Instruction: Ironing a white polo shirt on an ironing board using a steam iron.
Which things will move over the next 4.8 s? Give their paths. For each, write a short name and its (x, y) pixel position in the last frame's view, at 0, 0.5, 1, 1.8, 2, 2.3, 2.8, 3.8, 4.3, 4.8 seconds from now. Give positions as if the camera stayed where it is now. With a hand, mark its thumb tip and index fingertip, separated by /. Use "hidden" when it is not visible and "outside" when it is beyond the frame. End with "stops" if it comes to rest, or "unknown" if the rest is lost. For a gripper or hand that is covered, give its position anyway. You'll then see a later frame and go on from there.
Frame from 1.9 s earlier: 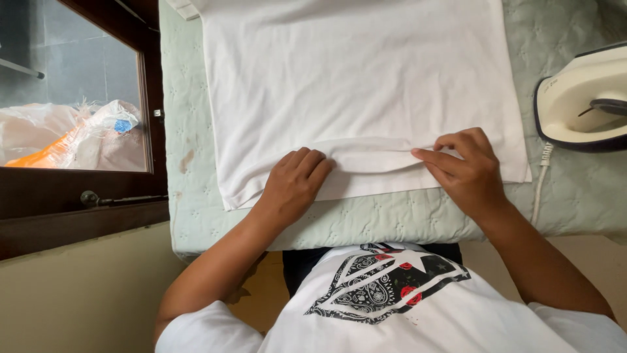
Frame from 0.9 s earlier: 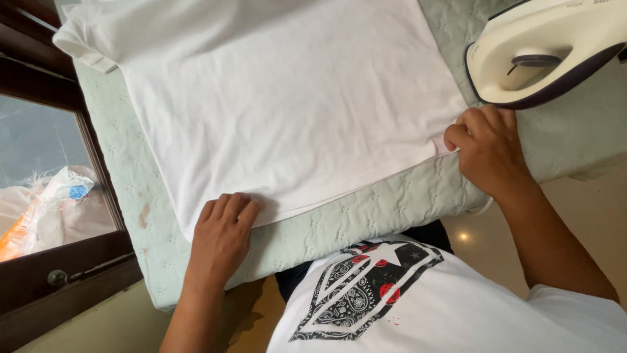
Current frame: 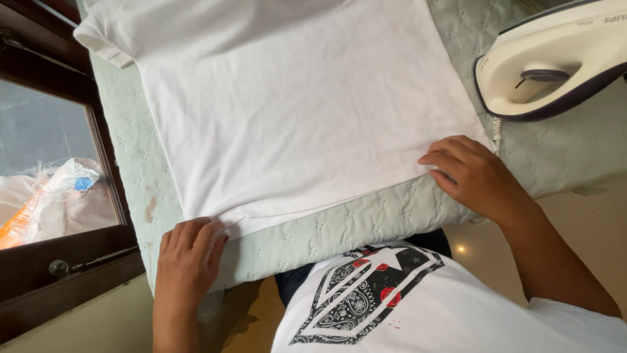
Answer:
white polo shirt: (299, 93) (301, 94) (306, 94) (302, 98) (303, 103) (309, 104) (312, 88) (302, 96) stops
cream and purple steam iron: (551, 64) (551, 64) (551, 64) (551, 64) (551, 64) (551, 64) (551, 64) (551, 64) (544, 56) (441, 105)
left hand: (218, 235)/(218, 225) (200, 241)/(208, 237) (194, 254)/(214, 232) (168, 257)/(187, 254) (186, 272)/(202, 261) (160, 181)/(165, 188) (126, 70)/(129, 79) (243, 121)/(220, 82) (393, 175)/(408, 131) (219, 84)/(208, 58)
right hand: (435, 166)/(424, 160) (476, 145)/(453, 157) (466, 166)/(442, 150) (520, 137)/(481, 138) (505, 155)/(473, 156) (426, 164)/(410, 146) (279, 208)/(242, 185) (428, 112)/(439, 80) (523, 95)/(537, 93) (457, 113)/(480, 86)

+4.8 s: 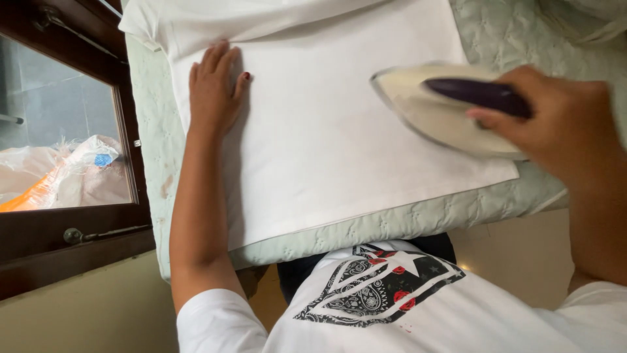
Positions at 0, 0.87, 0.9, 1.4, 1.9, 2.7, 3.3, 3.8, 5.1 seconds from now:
cream and purple steam iron: (458, 108) (418, 46) (420, 56) (445, 151) (458, 28) (430, 46) (356, 131) (297, 29) (228, 60)
left hand: (245, 74)/(237, 49) (206, 72)/(187, 46) (205, 73)/(187, 47) (204, 73)/(185, 47) (204, 72)/(183, 48) (200, 69)/(180, 45) (162, 69)/(146, 62) (175, 72)/(170, 76) (207, 194)/(197, 194)
right hand: (473, 117)/(498, 92) (394, 41)/(429, 26) (398, 55)/(434, 39) (447, 153)/(485, 144) outside (415, 37)/(444, 22) (365, 145)/(385, 122) (275, 21)/(308, 3) (198, 36)/(217, 14)

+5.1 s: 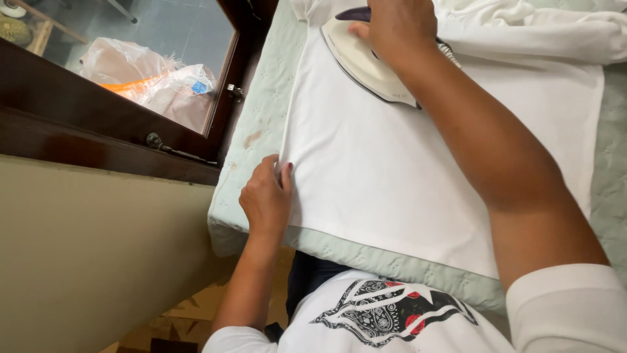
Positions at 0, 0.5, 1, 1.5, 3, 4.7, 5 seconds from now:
cream and purple steam iron: (367, 61) (341, 105) (330, 189) (337, 147) (354, 162) (509, 100) (497, 187)
left hand: (285, 165)/(276, 161) (275, 180)/(267, 175) (263, 207)/(262, 209) (272, 211)/(271, 214) (260, 192)/(250, 219) (300, 97)/(291, 109) (297, 96)/(289, 107)
right hand: (351, 28)/(378, 16) (319, 81)/(344, 72) (322, 197)/(329, 176) (327, 148)/(339, 130) (344, 164)/(359, 150) (497, 88)/(532, 88) (495, 196)/(525, 182)

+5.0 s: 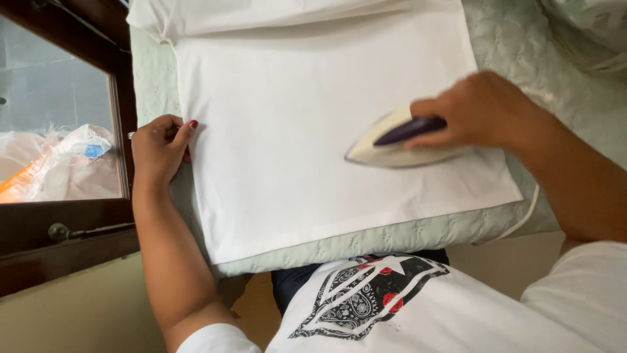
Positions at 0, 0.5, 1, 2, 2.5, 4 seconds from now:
cream and purple steam iron: (411, 135) (469, 121) (462, 94) (449, 42) (413, 155) (234, 88)
left hand: (192, 123)/(189, 138) (194, 121)/(190, 136) (194, 122)/(191, 135) (193, 116)/(184, 131) (193, 117)/(185, 133) (110, 110)/(136, 106)
right hand: (413, 144)/(432, 121) (467, 110)/(505, 100) unknown

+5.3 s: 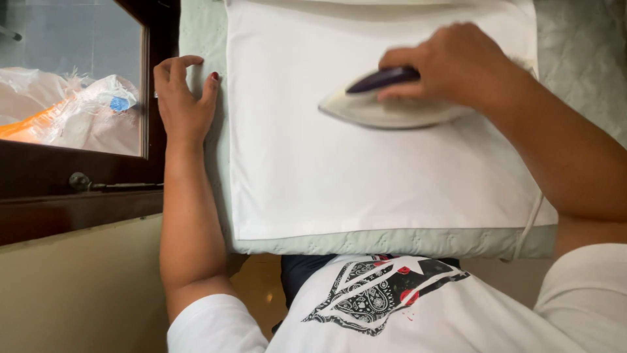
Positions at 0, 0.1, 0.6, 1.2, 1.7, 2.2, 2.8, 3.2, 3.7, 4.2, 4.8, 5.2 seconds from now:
cream and purple steam iron: (394, 98) (402, 129) (484, 93) (509, 170) (551, 163) (545, 86) (506, 114) (505, 78) (457, 149) (401, 66) (310, 65) (337, 164)
left hand: (212, 75)/(201, 62) (213, 75)/(201, 62) (219, 75)/(203, 57) (223, 78)/(207, 61) (246, 84)/(228, 69) (241, 83)/(225, 69) (242, 85)/(225, 66) (251, 68)/(241, 61) (234, 69)/(229, 75) (218, 71)/(220, 84) (176, 57)/(208, 69) (177, 52)/(209, 70)
right hand: (384, 100)/(387, 74) (402, 139)/(395, 111) (477, 84)/(498, 53) (518, 177)/(527, 151) (568, 140)/(605, 145) (546, 63)/(574, 50) (499, 100)/(528, 84) (496, 91)/(524, 73) (452, 92)/(475, 70) (383, 77)/(391, 57) (288, 56)/(306, 33) (331, 192)/(327, 163)

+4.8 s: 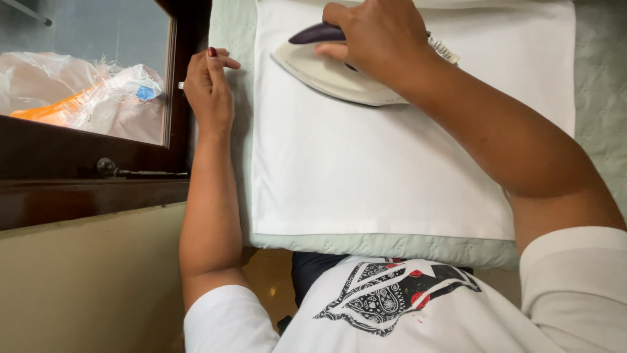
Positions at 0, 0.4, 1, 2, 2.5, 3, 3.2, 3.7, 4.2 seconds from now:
white polo shirt: (402, 118) (402, 118) (402, 118) (402, 118) (402, 118) (402, 118) (402, 118) (402, 118) (413, 103)
cream and purple steam iron: (338, 67) (362, 168) (508, 62) (592, 81) (578, 216) outside outside outside outside
left hand: (208, 53)/(237, 66) (209, 49)/(238, 67) (215, 51)/(240, 65) (229, 60)/(246, 69) (256, 78)/(257, 73) (267, 81)/(252, 60) (264, 83)/(253, 61) (260, 93)/(252, 71) (252, 103)/(258, 96)
right hand: (317, 57)/(337, 34) (353, 196)/(351, 166) (492, 41)/(518, 26) (590, 46)/outside (569, 219)/(602, 220) outside outside outside (555, 137)/(597, 107)

